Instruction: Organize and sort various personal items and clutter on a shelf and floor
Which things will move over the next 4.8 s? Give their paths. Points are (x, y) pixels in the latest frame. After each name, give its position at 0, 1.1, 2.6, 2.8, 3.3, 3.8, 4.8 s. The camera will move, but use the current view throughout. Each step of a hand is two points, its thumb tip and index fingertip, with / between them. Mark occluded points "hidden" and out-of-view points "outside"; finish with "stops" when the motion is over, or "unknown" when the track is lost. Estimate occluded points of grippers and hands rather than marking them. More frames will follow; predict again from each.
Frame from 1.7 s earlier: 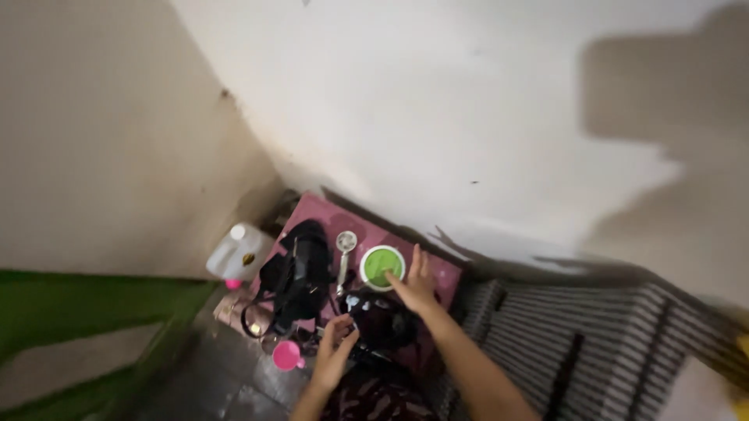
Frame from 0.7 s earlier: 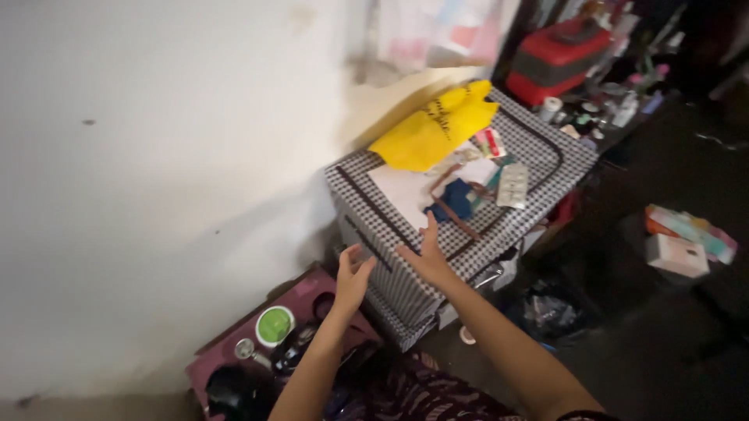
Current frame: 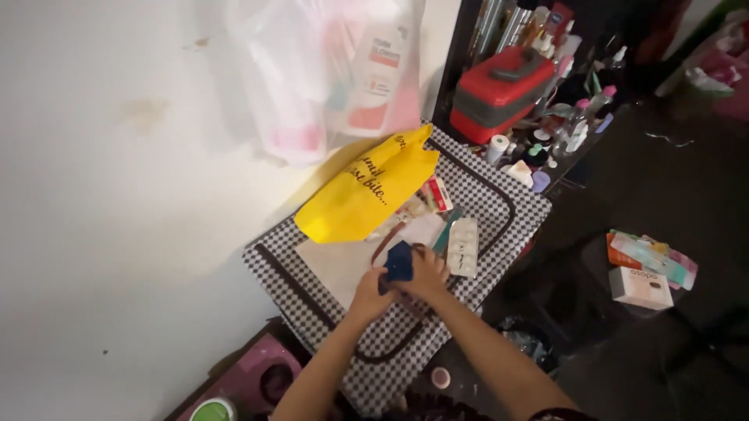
dark blue pouch: (398, 263) (341, 291) outside (243, 409) (266, 391) stops
bunch of pink and white sachets: (463, 247) (463, 247) (463, 247) (463, 247) (478, 223) (475, 206) (477, 264)
left hand: (394, 291)/(383, 269) (346, 292)/(353, 272) outside (271, 378)/(251, 399) (385, 247)/(368, 225) (426, 231)/(422, 215) (472, 254)/(467, 245)
right hand: (393, 284)/(410, 245) (353, 321)/(343, 283) (401, 408)/(394, 400) (429, 358)/(416, 359) (479, 231)/(491, 229) (461, 212)/(462, 207) (480, 284)/(475, 273)

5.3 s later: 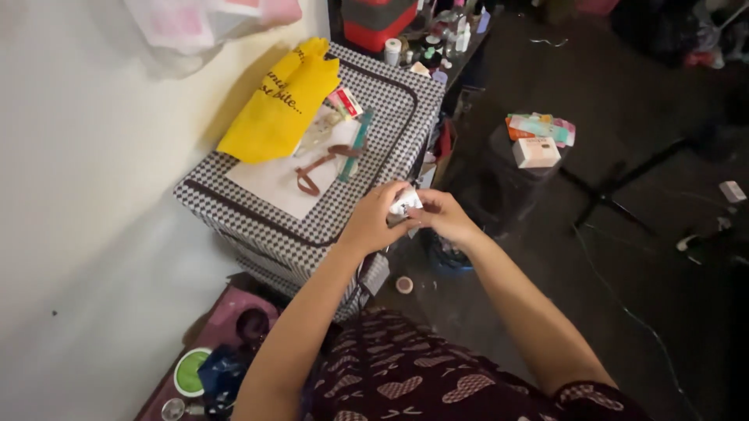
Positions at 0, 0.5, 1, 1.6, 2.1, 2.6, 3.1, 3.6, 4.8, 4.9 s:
bunch of pink and white sachets: (404, 205) (446, 240) (550, 206) (554, 165) (548, 159) (543, 159) (551, 166) (555, 187) (689, 202) (693, 182)
left hand: (413, 223)/(404, 182) (446, 241)/(442, 231) (533, 206)/(526, 192) (508, 137)/(510, 153) (454, 122)/(451, 136) (347, 157)/(331, 138) (362, 120)/(358, 119) (523, 170)/(521, 178) (666, 209)/(664, 210) (673, 188)/(670, 189)
right hand: (410, 211)/(404, 203) (455, 225)/(453, 221) (558, 198)/(546, 199) (572, 176)/(561, 173) (546, 170)/(540, 162) (543, 167)/(542, 160) (552, 174)/(551, 170) (563, 190)/(556, 195) (682, 207)/(675, 203) (688, 186)/(680, 183)

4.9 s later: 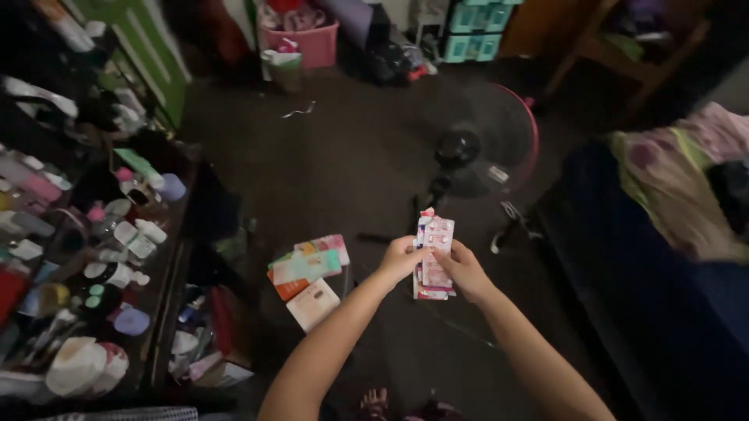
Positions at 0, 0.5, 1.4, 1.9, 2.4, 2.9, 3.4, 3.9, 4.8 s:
bunch of pink and white sachets: (434, 255) (398, 139) (255, 30) (129, 44) (66, 50) (2, 60) outside outside outside
left hand: (430, 248)/(430, 244) (394, 137)/(391, 143) (250, 39)/(252, 39) (129, 64)/(131, 65) (70, 74)/(70, 76) (11, 83)/(12, 88) outside outside (42, 131)/(44, 137)
right hand: (438, 249)/(432, 241) (401, 132)/(394, 134) (256, 25)/(251, 30) (129, 44)/(126, 52) (65, 54)/(63, 64) (7, 64)/(0, 72) outside outside outside

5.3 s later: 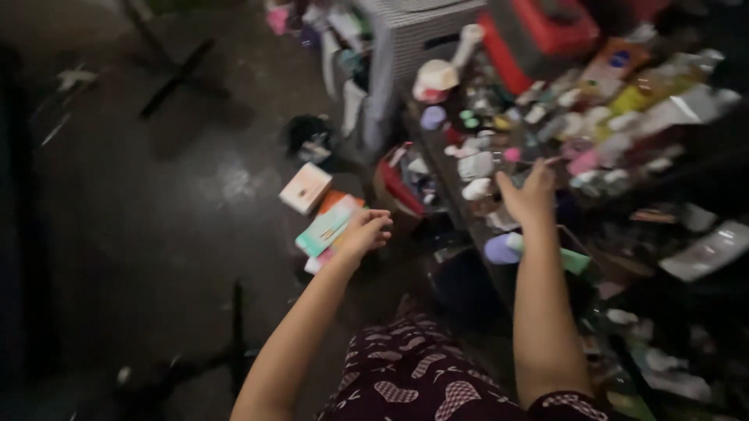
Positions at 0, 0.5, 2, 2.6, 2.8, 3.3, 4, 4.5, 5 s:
left hand: (384, 219)/(387, 215) (244, 267)/(247, 262) (197, 105)/(202, 105) (234, 20)/(238, 20) outside outside outside outside outside
right hand: (495, 178)/(535, 158) (290, 252)/(298, 228) (235, 108)/(244, 106) (255, 26)/(265, 30) outside outside outside outside outside

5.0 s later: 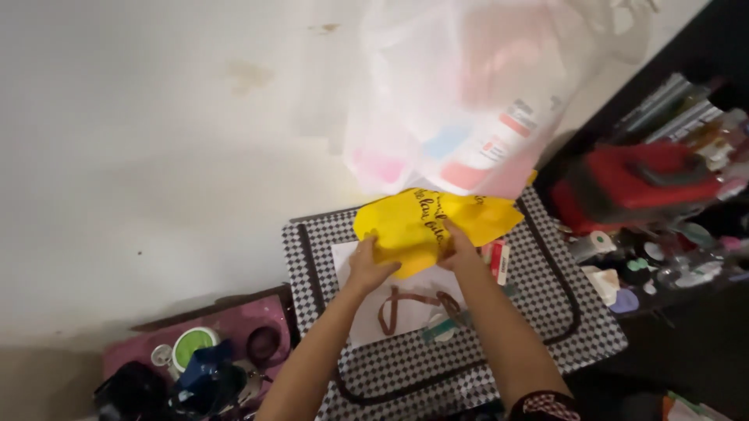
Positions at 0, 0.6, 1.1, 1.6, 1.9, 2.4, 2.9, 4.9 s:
yellow printed tote bag: (431, 227) (431, 221) (467, 279) (485, 290) (514, 298) (493, 270) (407, 288) hidden
white bottle with pink cap: hidden hidden hidden (426, 296) (402, 311) (278, 285) (181, 376) (212, 327)
left hand: (398, 265)/(374, 236) (376, 262)/(362, 246) (396, 261)/(385, 244) (437, 305)/(447, 291) (408, 325)/(423, 281) (287, 307)/(290, 267) (194, 394)/(176, 361) (221, 326)/(189, 317)
right hand: (443, 217)/(433, 221) (441, 210)/(432, 210) (473, 259)/(463, 243) (533, 299)/(518, 272) (578, 341)/(559, 307) (512, 307)/(488, 278) (419, 314)/(400, 289) unknown

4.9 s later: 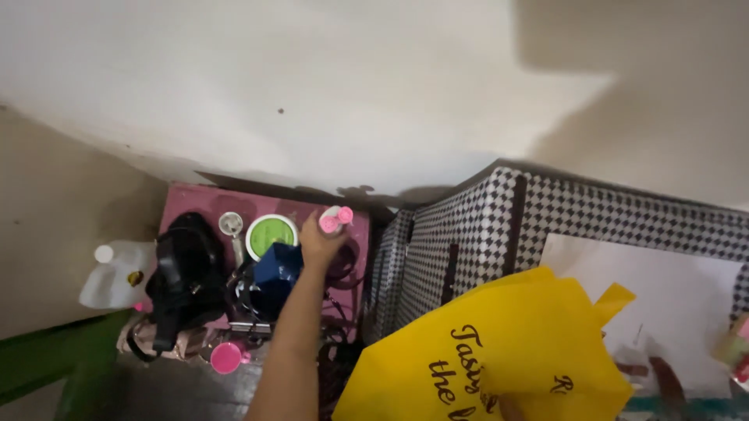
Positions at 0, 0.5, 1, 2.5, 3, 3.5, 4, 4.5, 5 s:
yellow printed tote bag: hidden hidden (481, 336) outside outside outside outside (354, 359) (328, 265)
white bottle with pink cap: (332, 226) (330, 257) (321, 235) (362, 228) stops
left hand: (347, 230)/(319, 210) (338, 276)/(301, 249) (336, 245)/(298, 225) outside outside outside outside (353, 351)/(360, 325) (307, 308)/(301, 297)

